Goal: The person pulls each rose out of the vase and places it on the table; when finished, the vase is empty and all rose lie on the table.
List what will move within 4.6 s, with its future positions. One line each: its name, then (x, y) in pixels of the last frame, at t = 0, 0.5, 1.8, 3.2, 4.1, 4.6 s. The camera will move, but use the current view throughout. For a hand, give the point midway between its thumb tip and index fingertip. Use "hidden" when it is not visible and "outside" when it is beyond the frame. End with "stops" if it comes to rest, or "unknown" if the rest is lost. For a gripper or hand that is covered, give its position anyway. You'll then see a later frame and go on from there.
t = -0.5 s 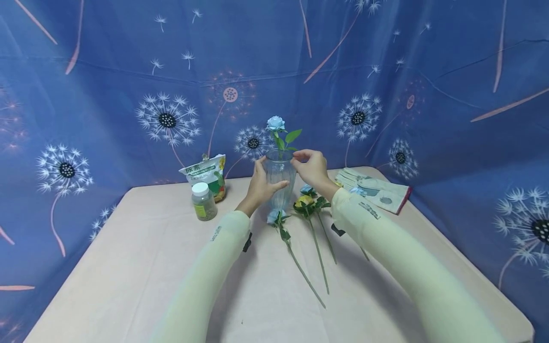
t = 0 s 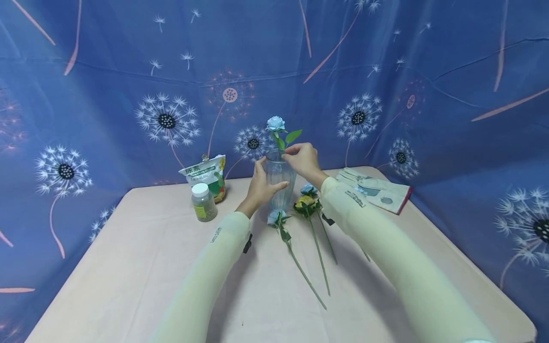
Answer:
light blue rose with leafy stem: (281, 148) (281, 146) (280, 141) (306, 112) (352, 129) (377, 167)
right hand: (288, 153) (283, 150) (286, 141) (309, 110) (354, 131) (382, 168)

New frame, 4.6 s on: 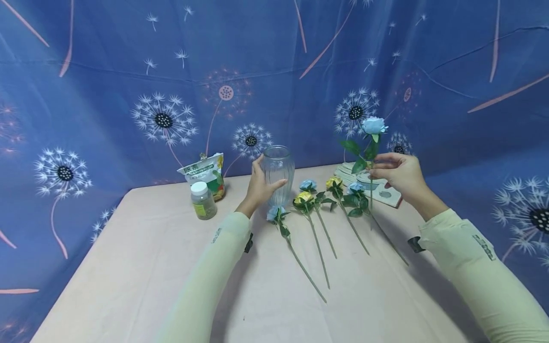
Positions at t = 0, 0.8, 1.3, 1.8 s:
light blue rose with leafy stem: (372, 163) (407, 214) (409, 234) (405, 235)
right hand: (378, 163) (411, 213) (413, 231) unknown

